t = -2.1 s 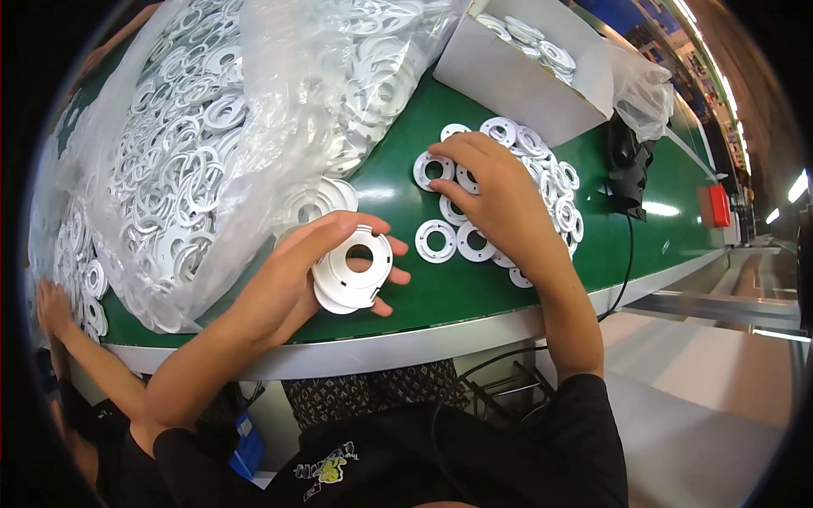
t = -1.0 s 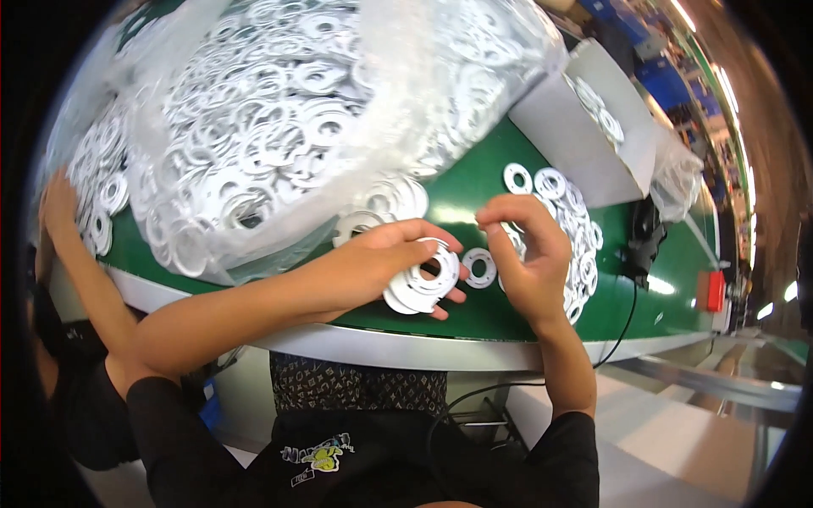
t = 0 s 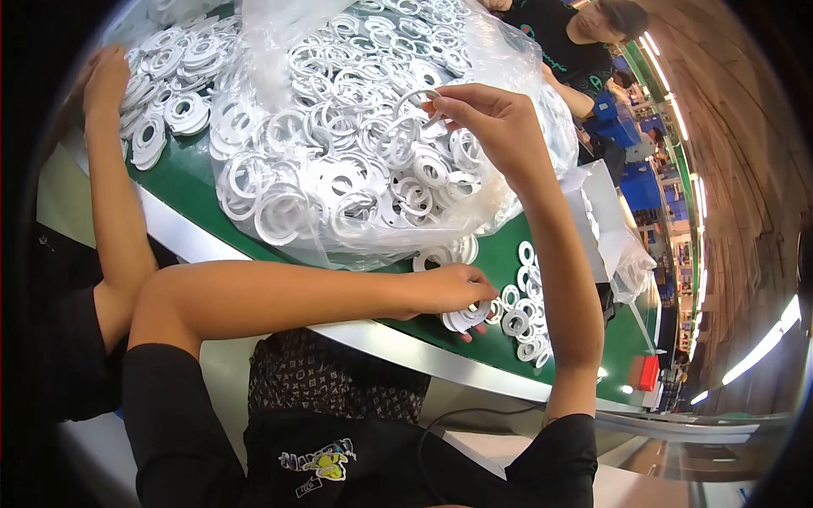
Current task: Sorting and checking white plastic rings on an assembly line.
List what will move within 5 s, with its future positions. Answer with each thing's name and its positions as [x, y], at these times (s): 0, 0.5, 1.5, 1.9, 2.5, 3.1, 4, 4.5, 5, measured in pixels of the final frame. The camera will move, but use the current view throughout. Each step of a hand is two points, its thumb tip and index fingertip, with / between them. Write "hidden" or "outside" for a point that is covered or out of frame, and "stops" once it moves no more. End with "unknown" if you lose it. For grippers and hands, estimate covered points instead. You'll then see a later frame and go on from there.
white plastic base plate: [466, 315] [471, 290] [467, 289] [473, 287] [465, 294] [492, 289] [476, 290] [484, 285] [472, 303]
small white ring with holes: [471, 310] [479, 283] [473, 285] [477, 285] [468, 293] [485, 294] [468, 290] [477, 282] [467, 298]
thin white plastic ring: [418, 109] [518, 231] [476, 284] [476, 285] [468, 293] [490, 290] [472, 289] [479, 283] [469, 299]
left hand: [495, 297]/[487, 303] [487, 246]/[499, 274] [479, 269]/[483, 272] [482, 274]/[477, 278] [472, 278]/[469, 279] [481, 282]/[487, 266] [470, 270]/[473, 265] [478, 261]/[470, 266] [472, 280]/[462, 281]
right hand: [441, 101]/[432, 95] [522, 246]/[532, 230] [485, 286]/[501, 263] [489, 289]/[489, 272] [486, 292]/[479, 296] [492, 299]/[488, 286] [486, 304]/[475, 292] [486, 297]/[476, 285] [483, 298]/[476, 296]

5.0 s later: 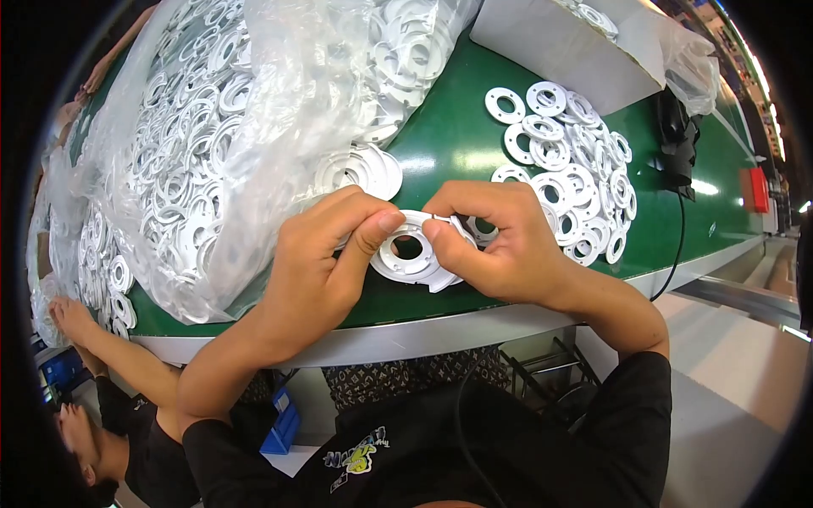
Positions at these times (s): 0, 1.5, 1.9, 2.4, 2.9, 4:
white plastic base plate: [419, 250] [235, 145] [227, 135] outside [587, 19] [589, 23]
small white ring with holes: [406, 248] hidden [225, 139] [456, 24] [587, 19] [589, 23]
thin white plastic ring: [412, 248] hidden [227, 137] [457, 24] [587, 19] [589, 23]
small white ring with holes: [504, 105] [479, 128] [469, 146] [451, 159] [430, 159] [428, 174]
left hand: [394, 222]/[391, 226] [234, 144]/[242, 116] [224, 123]/[223, 112] outside [576, 22]/[588, 18] [589, 26]/[593, 19]
right hand: [428, 235]/[427, 233] [481, 143]/[481, 121] [480, 116]/[446, 131] [428, 159]/[428, 163] [419, 160]/[417, 165] [416, 168]/[420, 172]

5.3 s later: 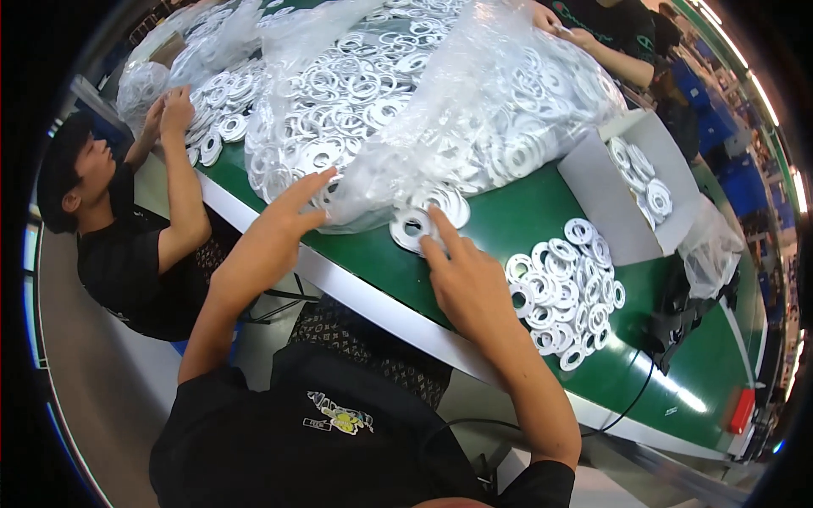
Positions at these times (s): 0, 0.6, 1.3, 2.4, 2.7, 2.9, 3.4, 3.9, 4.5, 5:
small white ring with holes: hidden [462, 246] hidden [490, 261] [500, 272] [500, 270] [494, 281] [490, 273] [474, 233] [473, 246]
white plastic base plate: [413, 229] [442, 207] [456, 270] [474, 265] [480, 274] [481, 273] [476, 284] [476, 277] [465, 240] [465, 253]
thin white plastic ring: hidden hidden hidden hidden hidden hidden [363, 47] [401, 71] [504, 236] [473, 247]
left hand: [293, 225]/[322, 212] [396, 238]/[406, 226] [449, 199]/[492, 227] [500, 250]/[516, 255] [512, 257]/[524, 261] [512, 254]/[522, 261] [510, 268]/[518, 271] [512, 259]/[517, 267] [480, 187]/[505, 224] [470, 202]/[497, 238]
right hand: [442, 272]/[434, 243] [455, 247]/[460, 231] [443, 256]/[456, 200] [532, 203]/[530, 183] [407, 88]/[403, 78] [372, 79]/[370, 61] [363, 41]/[361, 36] [395, 71]/[397, 69] [507, 266]/[523, 218] [470, 279]/[492, 239]

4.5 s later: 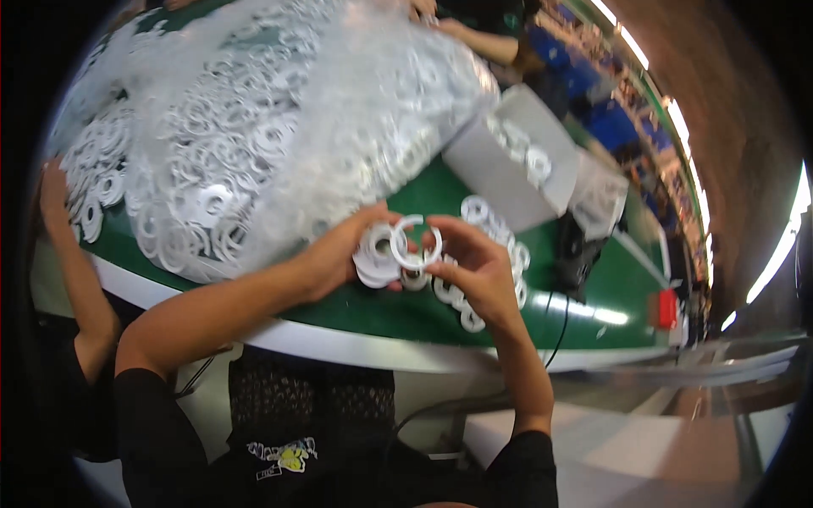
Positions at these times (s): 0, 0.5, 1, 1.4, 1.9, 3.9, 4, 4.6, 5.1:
small white ring with holes: [382, 246] [391, 257] [391, 262] [405, 275] [408, 287] [400, 296] [398, 295] [405, 279] [402, 290]
white plastic base plate: [377, 257] [386, 266] [385, 272] [399, 282] [402, 290] [400, 289] [399, 287] [415, 276] [411, 288]
thin white plastic ring: [415, 243] [392, 257] [393, 262] [405, 277] [407, 288] [400, 290] [399, 289] [410, 277] [406, 289]
left hand: [379, 201]/[408, 230] [374, 219]/[405, 245] [381, 243]/[401, 253] [399, 267]/[410, 279] [395, 279]/[395, 298] [390, 288]/[403, 273] [391, 285]/[402, 271] [392, 264]/[397, 266] [391, 282]/[391, 279]
right hand: [427, 270]/[428, 221] [393, 291]/[404, 249] [407, 281]/[411, 244] [414, 276]/[413, 262] [408, 299]/[418, 294] [400, 307]/[406, 306] [397, 307]/[404, 310] [419, 292]/[425, 290] [402, 307]/[410, 302]

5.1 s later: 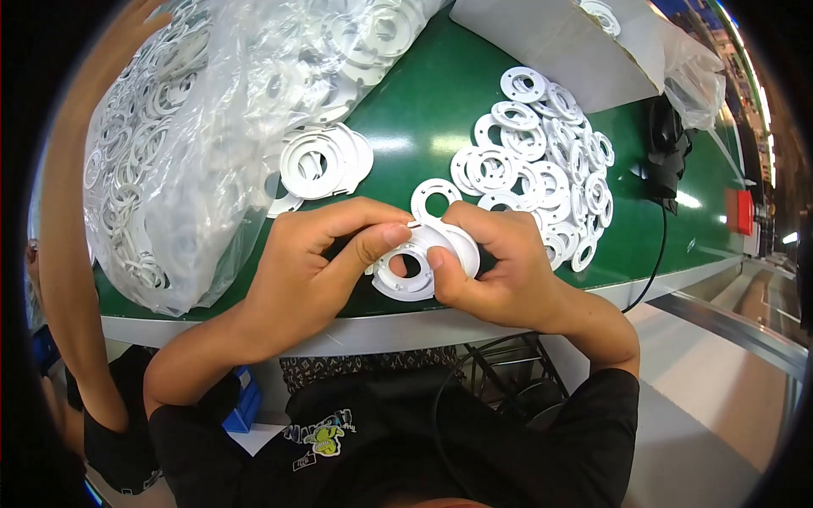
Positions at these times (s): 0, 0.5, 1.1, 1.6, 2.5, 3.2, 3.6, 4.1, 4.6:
small white ring with holes: [405, 267] [416, 268] [400, 247] [603, 9] hidden hidden hidden hidden hidden
white plastic base plate: [423, 259] [430, 273] [417, 253] [607, 13] hidden hidden hidden hidden hidden
thin white plastic ring: [413, 263] [421, 270] [405, 249] [605, 11] hidden hidden hidden hidden hidden
white plastic base plate: hidden hidden hidden hidden hidden hidden [156, 85] [125, 52] [114, 82]
small white ring with holes: hidden hidden hidden hidden [503, 132] [516, 128] [533, 121] [539, 115] [519, 107]
left hand: [398, 234]/[403, 221] [398, 244]/[403, 236] [387, 222]/[388, 237] [352, 173]/[389, 189] [85, 106]/[100, 83] [178, 72]/[180, 47] [146, 87]/[148, 73] [106, 75]/[110, 64] [104, 90]/[127, 63]
right hand: [426, 266]/[438, 251] [431, 268]/[433, 261] [426, 254]/[421, 260] [587, 145]/[546, 70] [491, 142]/[494, 109] [501, 127]/[502, 112] [534, 107]/[529, 94] [548, 99]/[538, 82] [528, 117]/[524, 82]

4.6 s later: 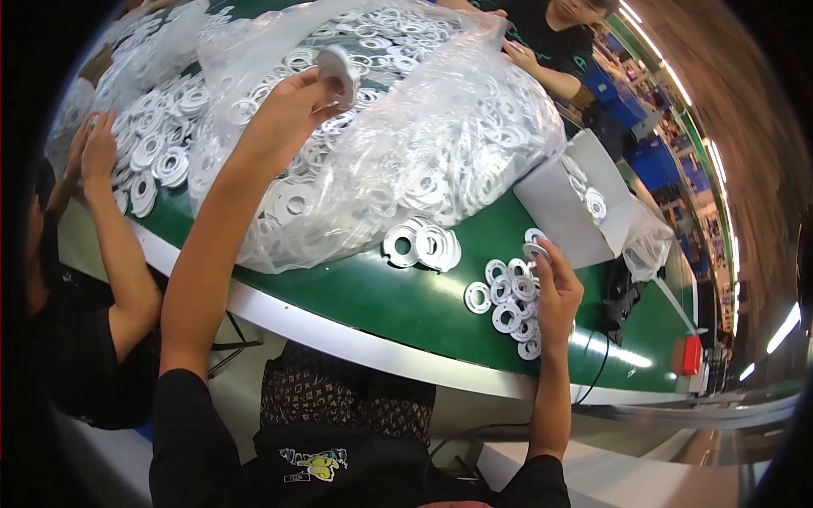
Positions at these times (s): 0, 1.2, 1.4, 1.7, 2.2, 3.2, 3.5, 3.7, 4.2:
white plastic base plate: [338, 79] [448, 242] [440, 269] [434, 291] [440, 284] [442, 271] [440, 253] [442, 263] [424, 269]
small white ring with holes: [536, 254] [454, 249] [455, 270] [443, 287] [445, 277] [446, 261] [444, 245] [446, 255] [428, 262]
thin white plastic ring: hidden hidden hidden hidden hidden [406, 106] [502, 176] [491, 224] [460, 251]
left hand: [333, 77]/[351, 77] [428, 190]/[456, 215] [448, 209]/[457, 224] [461, 299]/[476, 288] [468, 266]/[467, 271] [471, 250]/[465, 253] [461, 216]/[470, 221] [467, 230]/[475, 242] [447, 235]/[451, 255]
right hand: [540, 261]/[542, 240] [463, 273]/[459, 251] [471, 278]/[466, 255] [468, 290]/[450, 274] [440, 161]/[435, 146] [415, 121]/[411, 123] [492, 201]/[491, 198] [487, 249]/[488, 246] [460, 280]/[476, 234]

